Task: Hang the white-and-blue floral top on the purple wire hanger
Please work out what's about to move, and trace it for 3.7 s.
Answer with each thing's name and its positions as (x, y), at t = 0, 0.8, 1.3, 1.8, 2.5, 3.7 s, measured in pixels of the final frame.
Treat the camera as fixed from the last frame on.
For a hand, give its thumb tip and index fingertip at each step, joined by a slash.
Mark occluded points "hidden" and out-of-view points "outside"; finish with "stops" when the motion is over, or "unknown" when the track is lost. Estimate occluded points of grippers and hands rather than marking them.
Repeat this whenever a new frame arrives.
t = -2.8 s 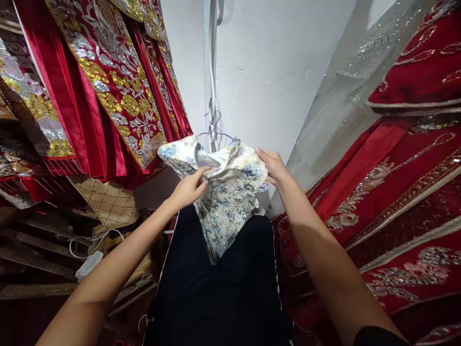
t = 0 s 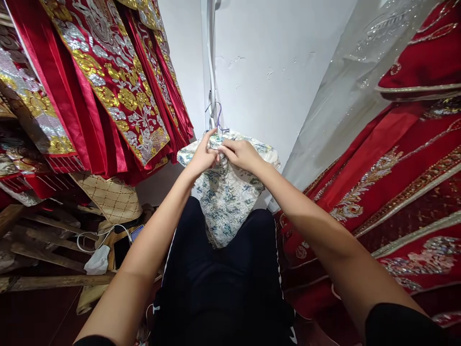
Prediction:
white-and-blue floral top: (227, 187) (231, 184) (219, 188) (210, 197) (220, 217) (215, 211)
purple wire hanger: hidden (232, 151) (227, 148) (238, 141) (213, 155) (213, 155)
left hand: (219, 156)/(219, 131) (212, 178)/(209, 175) (190, 164)/(187, 170) (189, 166)/(181, 174) (220, 187)/(218, 165) (204, 195)/(194, 200)
right hand: (222, 150)/(226, 156) (295, 136)/(289, 153) unknown

